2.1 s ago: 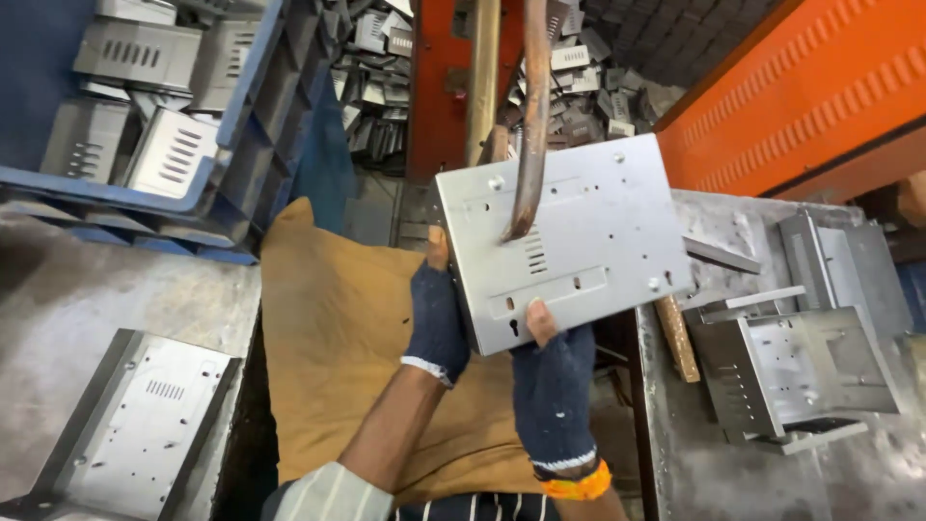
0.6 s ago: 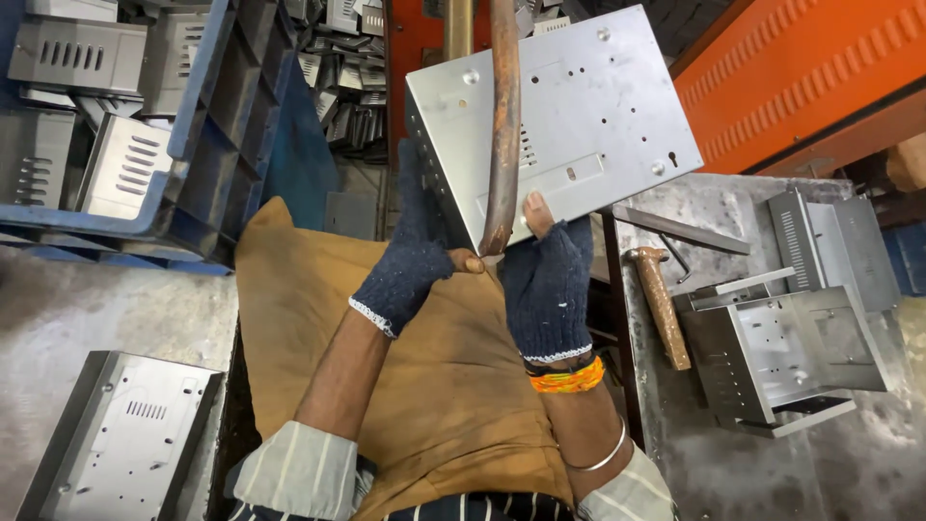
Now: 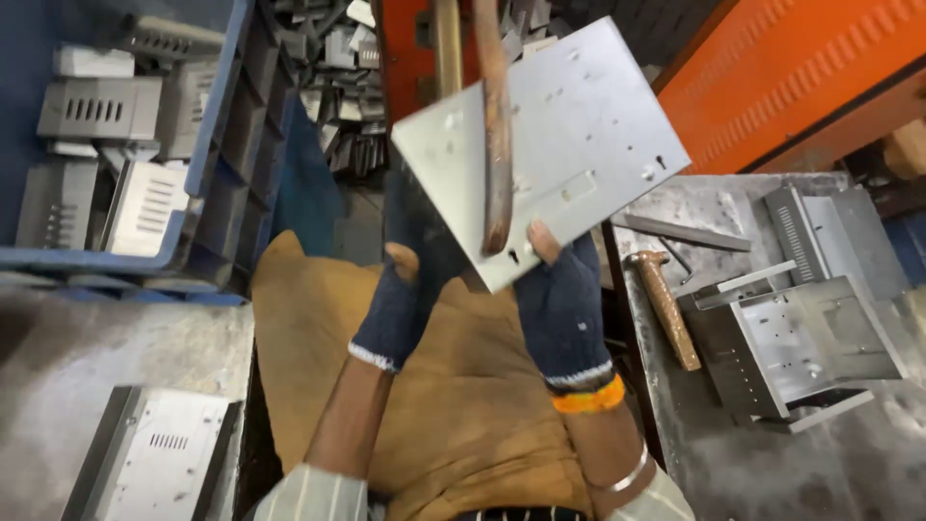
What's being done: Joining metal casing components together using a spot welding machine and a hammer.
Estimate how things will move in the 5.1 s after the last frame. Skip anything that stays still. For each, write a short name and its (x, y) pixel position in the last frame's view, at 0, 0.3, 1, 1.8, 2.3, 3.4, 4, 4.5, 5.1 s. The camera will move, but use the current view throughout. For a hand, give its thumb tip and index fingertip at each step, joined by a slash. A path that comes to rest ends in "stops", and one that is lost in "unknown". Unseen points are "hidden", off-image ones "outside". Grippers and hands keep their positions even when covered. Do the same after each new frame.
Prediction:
perforated metal casing with end panel: (538, 152) (535, 200) (559, 163) (516, 141) (515, 140) (524, 149) (479, 168) (494, 154) (577, 161)
left hand: (435, 245)/(399, 179) (425, 252)/(441, 203) (455, 264)/(468, 251) (507, 264)/(473, 217) (480, 270)/(438, 209) (454, 277)/(436, 231) (396, 279)/(397, 272) (410, 271)/(403, 254) (543, 290)/(482, 217)
right hand: (536, 232)/(535, 202) (592, 229)/(572, 210) (581, 224)/(596, 172) (573, 159)/(556, 133) (568, 162)/(553, 143) (576, 182)/(560, 152) (530, 204)/(529, 164) (556, 186)/(538, 147) (635, 201)/(617, 160)

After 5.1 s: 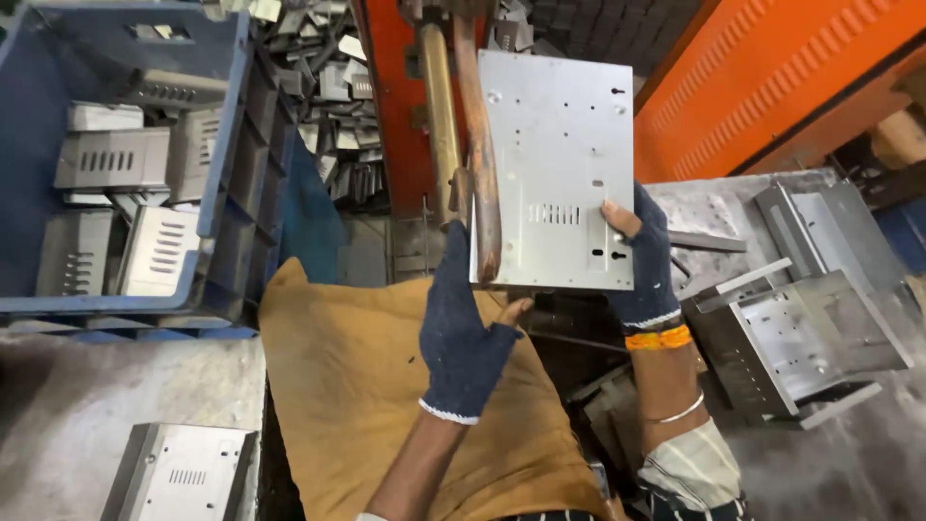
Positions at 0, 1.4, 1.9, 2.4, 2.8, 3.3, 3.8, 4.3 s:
perforated metal casing with end panel: (553, 171) (540, 229) (547, 223) (543, 210) (487, 333) (383, 265) (377, 222) (387, 201)
left hand: (528, 298)/(463, 230) (467, 268)/(435, 194) (469, 272)/(434, 187) (458, 253)/(434, 187) (337, 315)/(382, 287) (450, 228)/(419, 258) (453, 216)/(416, 233) (458, 211)/(440, 203)
right hand: (611, 206)/(593, 168) (504, 217)/(528, 241) (503, 229)/(525, 240) (495, 210)/(509, 213) (511, 287)/(541, 321) (500, 309)/(509, 226) (475, 278)/(493, 204) (507, 225)/(505, 183)

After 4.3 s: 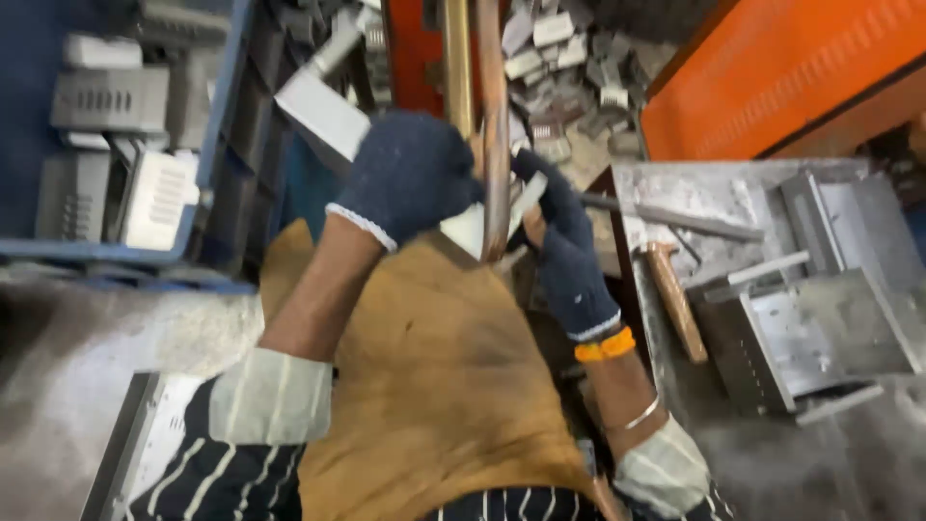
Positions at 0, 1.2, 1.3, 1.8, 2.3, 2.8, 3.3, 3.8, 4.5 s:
perforated metal casing with end panel: (398, 171) (843, 340) (832, 332) (810, 333) stops
perforated metal casing: (156, 434) (156, 434) (156, 434) (145, 482) (181, 429) (273, 316) (318, 296) (658, 166) (539, 224)
slotted metal end panel: (194, 98) (194, 98) (194, 98) (194, 98) (194, 98) (194, 98) (119, 93) (287, 251) (446, 282)
left hand: (474, 185)/(455, 175) (709, 424)/(710, 404) (626, 391)/(637, 376) (218, 454)/(199, 458) (236, 459)/(206, 426) (188, 122)/(169, 100) (129, 82)/(95, 87) (155, 190)/(202, 179) (383, 158)/(426, 193)
right hand: (526, 204)/(528, 157) (923, 367)/(896, 391) (876, 356)/(869, 385) (374, 390)/(390, 382) (219, 426)/(121, 414) (392, 333)/(388, 294) (392, 341)/(418, 302) (566, 503)/(568, 423) (554, 281)/(555, 245)

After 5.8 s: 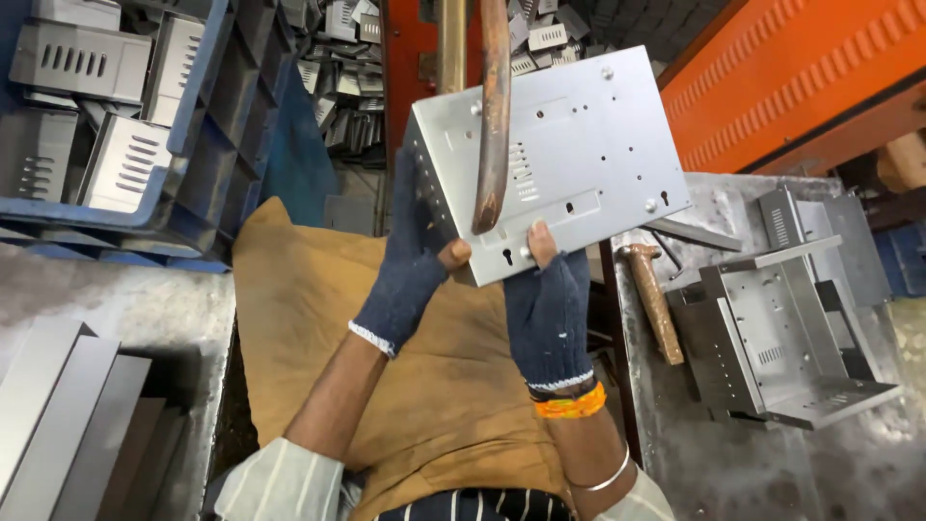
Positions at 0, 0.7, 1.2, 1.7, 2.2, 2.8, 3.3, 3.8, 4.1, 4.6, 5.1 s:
perforated metal casing: (550, 162) (553, 123) (547, 142) (551, 157) (563, 146) (556, 138) (554, 118) (545, 116) (533, 125) (473, 139) (521, 129)
slotted metal end panel: (434, 195) (434, 150) (437, 216) (505, 263) (513, 258) (512, 264) (550, 247) (544, 244) (522, 251) (465, 264) (518, 252)
left hand: (471, 248)/(404, 151) (466, 189)/(409, 102) (407, 180)/(407, 148) (443, 211)/(467, 177) (449, 205)/(468, 178) (443, 224)/(469, 190) (509, 247)/(477, 168) (486, 251)/(453, 177) (442, 255)/(433, 185) (382, 264)/(374, 211) (440, 257)/(425, 188)
right hand: (544, 232)/(543, 197) (534, 193)/(527, 172) (545, 218)/(559, 178) (588, 192)/(580, 167) (606, 184)/(595, 152) (601, 183)/(594, 143) (614, 140)/(591, 124) (597, 141)/(579, 120) (587, 153)/(570, 122) (527, 165)/(518, 135) (580, 147)/(558, 123)

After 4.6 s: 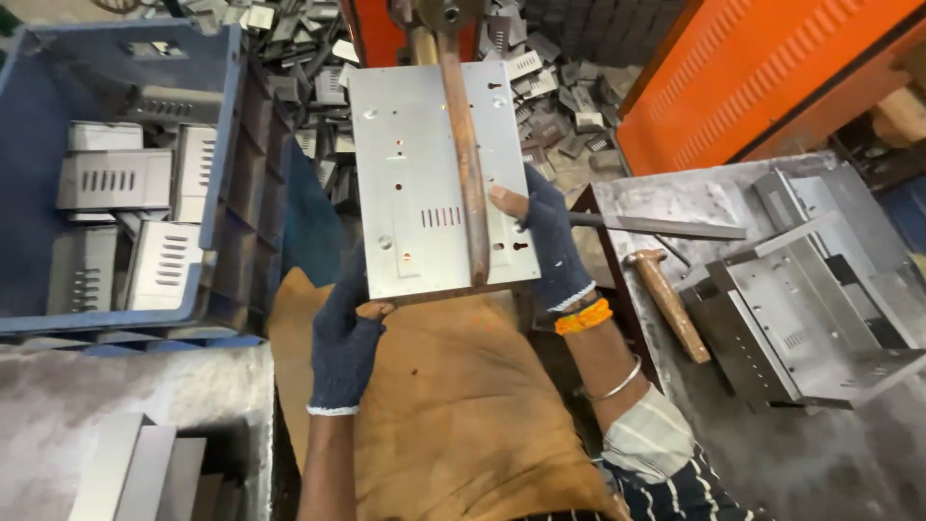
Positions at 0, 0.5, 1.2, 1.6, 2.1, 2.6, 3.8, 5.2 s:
perforated metal casing: (443, 179) (483, 164) (484, 152) (496, 179) (479, 228) (510, 214) (428, 352) (359, 210)
slotted metal end panel: (456, 294) (501, 276) (493, 284) (489, 288) (404, 234) (409, 236) hidden (456, 234)
left hand: (381, 306)/(366, 259) (430, 291)/(402, 232) (502, 292)/(431, 216) (447, 275)/(404, 246) (440, 240)/(409, 179) (450, 262)/(418, 181) (351, 346)/(360, 338) (431, 212)/(394, 220)
right hand: (494, 194)/(483, 168) (537, 170)/(517, 151) (561, 166)/(549, 132) (552, 224)/(551, 201) (484, 200)/(498, 218) (486, 211)/(516, 233) (515, 312)/(508, 324) (507, 221)/(488, 189)

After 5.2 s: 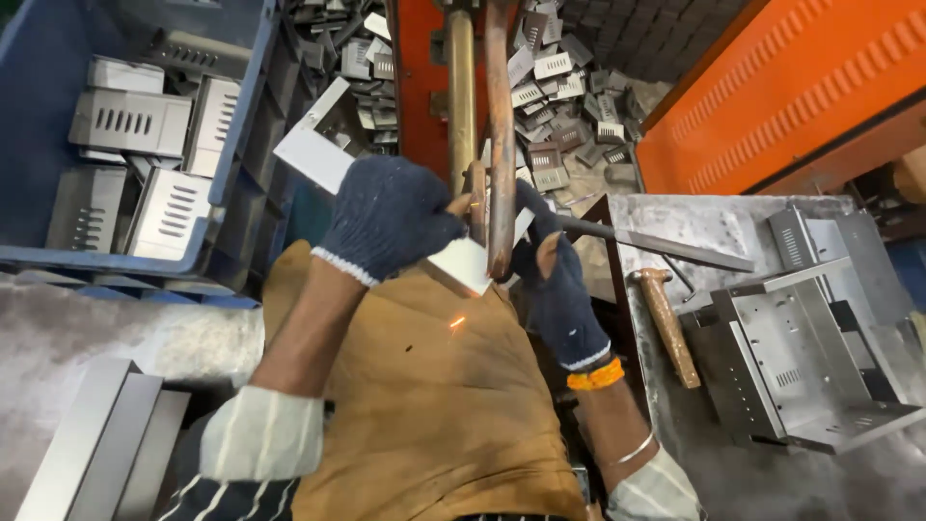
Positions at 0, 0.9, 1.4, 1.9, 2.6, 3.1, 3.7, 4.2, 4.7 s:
perforated metal casing: (398, 210) (551, 377) (918, 333) (883, 348) (762, 293) stops
slotted metal end panel: (499, 249) (733, 411) (881, 372) (826, 371) (763, 405) hidden hidden hidden hidden
folded metal casing: (75, 437) (75, 437) (75, 437) (75, 437) (75, 437) (25, 508) (281, 261) (332, 247) (324, 236)
left hand: (463, 215)/(422, 218) (648, 388)/(610, 407) (702, 378)/(705, 367) (693, 379)/(692, 378) (231, 391)/(188, 366) (96, 488)/(7, 482) (79, 246)/(63, 231) (200, 147)/(193, 145) (181, 145)/(165, 141)
right hand: (538, 234)/(521, 196) (716, 351)/(659, 348) (872, 352)/(911, 356) (813, 353)/(843, 343) (329, 420)/(318, 396) (252, 495)/(228, 467) (349, 318)/(363, 289) (379, 308)/(400, 277) (369, 299)/(392, 273)

